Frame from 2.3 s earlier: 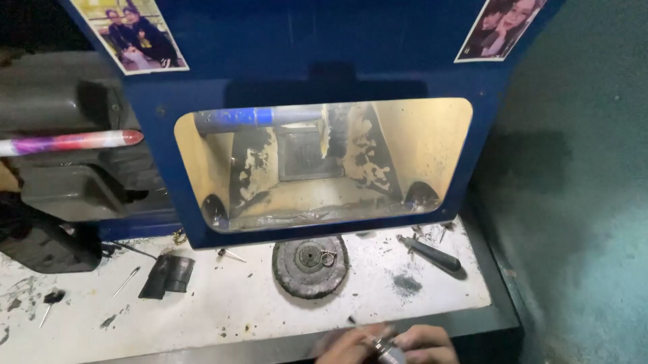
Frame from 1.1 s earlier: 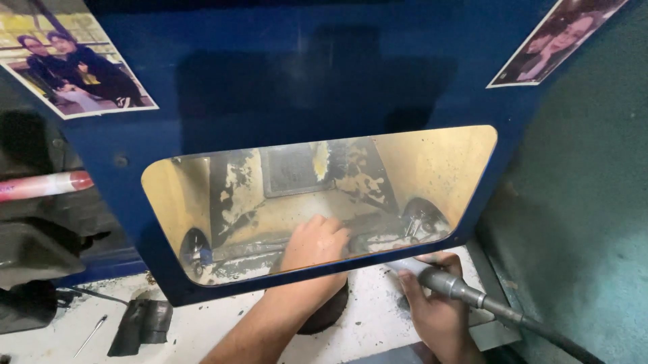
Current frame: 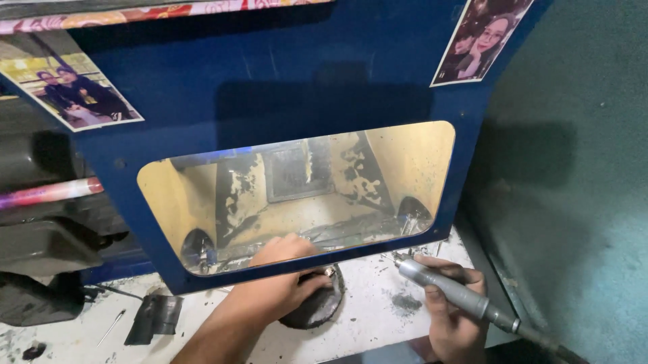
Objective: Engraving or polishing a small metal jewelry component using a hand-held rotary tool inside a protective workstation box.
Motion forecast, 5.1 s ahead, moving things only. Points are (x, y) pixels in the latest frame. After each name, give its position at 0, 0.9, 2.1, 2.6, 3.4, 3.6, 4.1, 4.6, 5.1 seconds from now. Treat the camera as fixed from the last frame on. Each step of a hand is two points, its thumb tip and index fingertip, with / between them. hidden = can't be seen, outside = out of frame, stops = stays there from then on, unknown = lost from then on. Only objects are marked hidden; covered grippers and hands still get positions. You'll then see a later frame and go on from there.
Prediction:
gray rotary tool handpiece: (454, 292) (425, 287) (399, 292) (402, 290) (435, 277) (436, 283) (414, 293) (408, 295) (407, 297)
left hand: (329, 277)/(318, 268) (330, 276)/(321, 276) (339, 276)/(330, 271) stops
right hand: (431, 283)/(442, 270) (402, 282)/(418, 271) (374, 294)/(389, 279) (382, 293)/(393, 277) (405, 271)/(422, 262) (413, 278)/(430, 267) (391, 295)/(407, 278) (383, 298)/(398, 282) (384, 298)/(397, 283)

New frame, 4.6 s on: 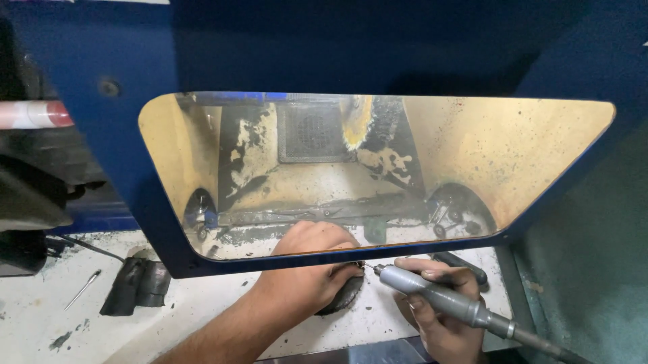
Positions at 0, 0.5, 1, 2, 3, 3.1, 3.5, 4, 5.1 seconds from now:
small metal ring: (359, 264) (359, 264) (360, 266) (359, 265) (359, 265) (359, 265) (360, 265) (359, 266) (344, 267)
left hand: (359, 267)/(355, 257) (358, 266)/(354, 257) (358, 267)/(358, 259) (362, 272)/(352, 261) (362, 272)/(352, 262) (361, 272)/(353, 262) (362, 273)/(351, 262) (361, 272)/(352, 262) (345, 274)/(345, 259)

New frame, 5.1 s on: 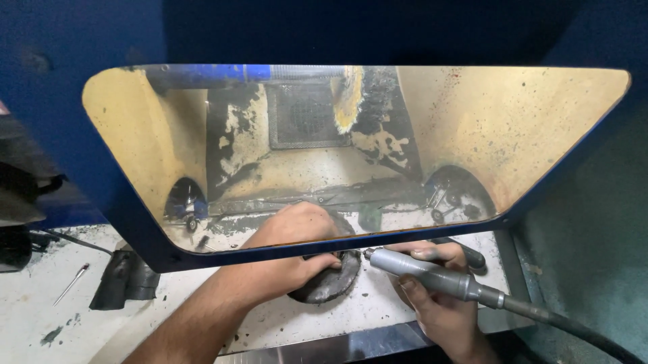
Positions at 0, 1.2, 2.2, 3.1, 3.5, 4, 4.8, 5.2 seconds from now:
small metal ring: (338, 255) (344, 255) (343, 254) (341, 255) (341, 254) (342, 254) (351, 254) (352, 255)
left hand: (340, 261)/(339, 246) (338, 256)/(355, 245) (340, 256)/(352, 247) (339, 255)/(352, 246) (341, 255)/(352, 243) (340, 255)/(350, 245) (350, 258)/(344, 249) (352, 260)/(342, 250)

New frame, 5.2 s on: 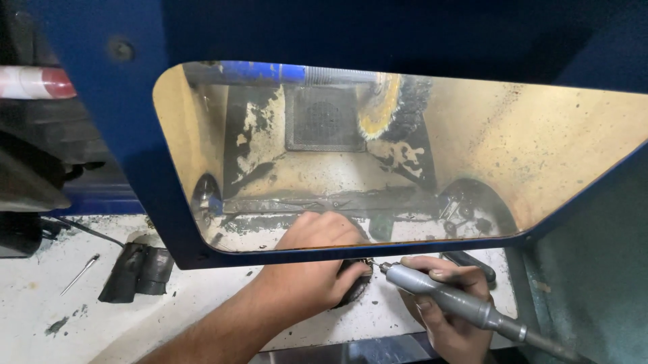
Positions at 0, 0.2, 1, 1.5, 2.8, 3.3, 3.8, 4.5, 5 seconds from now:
gray rotary tool handpiece: (450, 298) (449, 305) (469, 287) (460, 300) (444, 297) stops
small metal ring: (368, 262) (368, 260) (359, 256) (349, 258) stops
left hand: (367, 267)/(358, 256) (367, 262)/(359, 254) (364, 265)/(342, 251) (347, 263)/(343, 257) (353, 261)/(336, 256) (354, 260)/(342, 256) (354, 260)/(341, 255) (354, 261)/(342, 254) (352, 262)/(344, 250)
right hand: (420, 297)/(439, 281) (419, 301)/(436, 284) (438, 276)/(460, 266) (431, 295)/(449, 280) (416, 295)/(430, 279) stops

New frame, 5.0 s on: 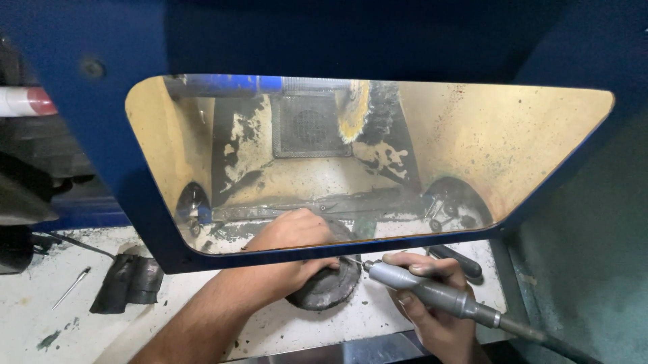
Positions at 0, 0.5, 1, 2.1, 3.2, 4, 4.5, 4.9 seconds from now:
gray rotary tool handpiece: (429, 291) (443, 288) (430, 296) (422, 297) (423, 298) (455, 292) stops
small metal ring: (338, 259) (338, 259) (336, 261) (335, 261) (335, 260) (350, 261) (356, 257) (352, 262)
left hand: (340, 263)/(332, 252) (340, 265)/(335, 249) (327, 248)/(329, 259) (329, 248)/(329, 257) (330, 252)/(329, 254) (347, 257)/(351, 257) (347, 256)/(349, 265) (352, 270)/(359, 255)
right hand: (401, 291)/(415, 277) (414, 284)/(430, 270) (404, 296)/(418, 277) (395, 300)/(410, 279) (394, 300)/(408, 279) (430, 283)/(444, 271) stops

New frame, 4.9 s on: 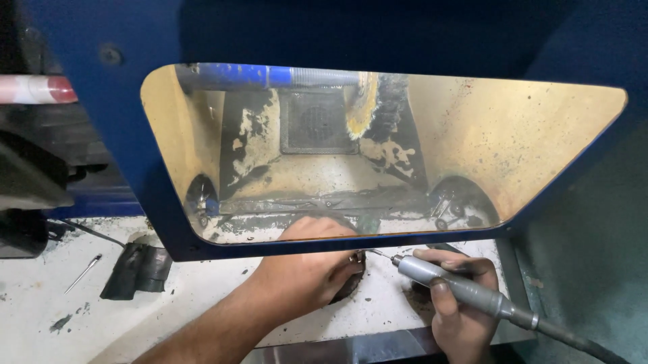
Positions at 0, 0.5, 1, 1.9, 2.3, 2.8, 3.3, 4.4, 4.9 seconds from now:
gray rotary tool handpiece: (461, 288) (435, 293) (435, 290) (443, 299) (438, 296) (430, 292) (433, 287) (511, 305) (512, 308)
left hand: (357, 264)/(364, 250) (359, 262)/(353, 251) (358, 262)/(350, 253) (351, 260)/(343, 250) (361, 261)/(355, 249) (363, 256)/(343, 251) (365, 257)/(344, 247) (364, 263)/(346, 243) (362, 268)/(352, 238)
right hand: (437, 280)/(449, 270) (409, 291)/(422, 277) (407, 288)/(422, 275) (416, 291)/(433, 278) (410, 292)/(427, 277) (402, 292)/(417, 277) (405, 286)/(421, 274) (501, 304)/(515, 284) (497, 305)/(516, 286)

